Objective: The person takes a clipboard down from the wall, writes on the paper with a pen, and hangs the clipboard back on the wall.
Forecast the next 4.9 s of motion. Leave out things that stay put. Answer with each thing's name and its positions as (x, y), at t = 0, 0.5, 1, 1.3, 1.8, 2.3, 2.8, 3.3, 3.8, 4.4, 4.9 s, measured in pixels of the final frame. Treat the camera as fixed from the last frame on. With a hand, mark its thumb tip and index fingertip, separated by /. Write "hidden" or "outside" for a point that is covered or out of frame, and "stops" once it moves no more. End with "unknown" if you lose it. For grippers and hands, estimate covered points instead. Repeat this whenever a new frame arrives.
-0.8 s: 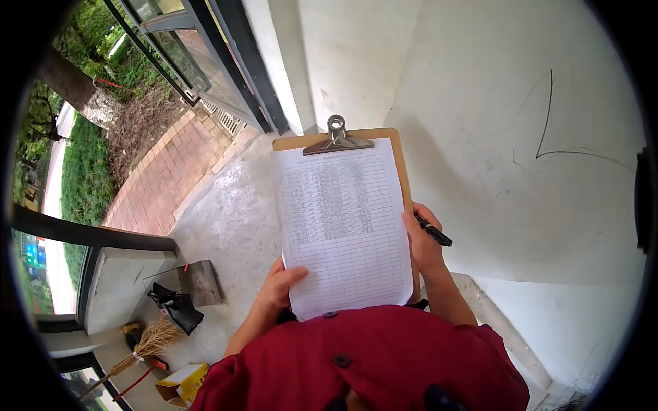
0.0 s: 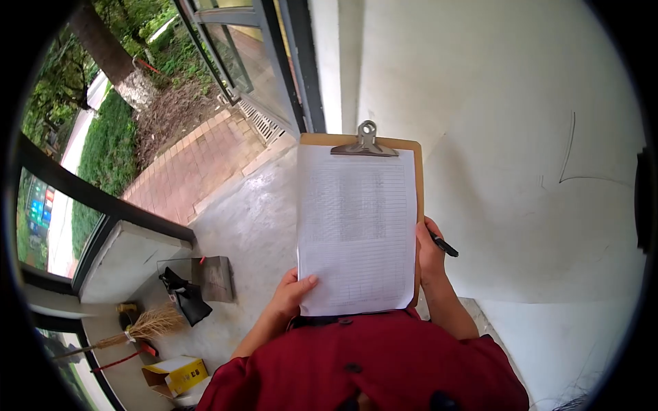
brown clipboard with paper: (359, 224) (337, 255) (379, 279) (407, 287) (417, 277) (433, 290) (430, 297) stops
black pen: (440, 242) (416, 293) (453, 314) (480, 303) (570, 264) (528, 186) (533, 209) (521, 205) (499, 212) (490, 195) (475, 203)
left hand: (316, 275)/(323, 268) (287, 297)/(298, 286) (327, 325)/(335, 312) (354, 330)/(361, 318) (355, 322)/(365, 309) (357, 325)/(368, 316) (352, 329)/(364, 320) stops
right hand: (420, 222)/(413, 217) (401, 266)/(395, 258) (441, 290)/(433, 281) (476, 291)/(473, 280) (561, 253)/(560, 242) (511, 208)/(527, 182) (511, 235)/(531, 211) (506, 223)/(522, 211) (489, 244)/(497, 197) (479, 208)/(482, 182) (470, 215)/(467, 194)

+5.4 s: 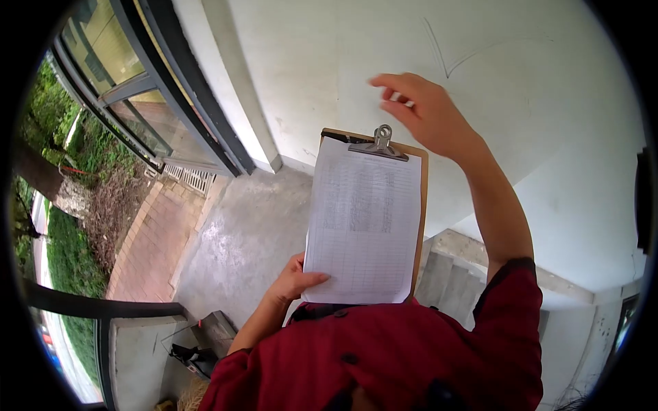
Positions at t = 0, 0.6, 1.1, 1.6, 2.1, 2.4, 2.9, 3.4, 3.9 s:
brown clipboard with paper: (365, 219) (362, 203) (476, 159) (626, 112) hidden hidden hidden hidden hidden
black pen: (343, 138) (336, 115) (462, 39) hidden hidden hidden hidden hidden hidden
left hand: (325, 275)/(332, 260) (318, 261)/(325, 245) (400, 245)/(411, 229) (584, 136)/(573, 126) unknown
right hand: (388, 107)/(376, 90) (408, 251)/(400, 245) (500, 249)/(500, 233) (579, 281)/(585, 254) (513, 290)/(505, 285) (511, 279)/(503, 275) (518, 264)/(510, 259) (517, 276)/(508, 272) (516, 284)/(508, 279)

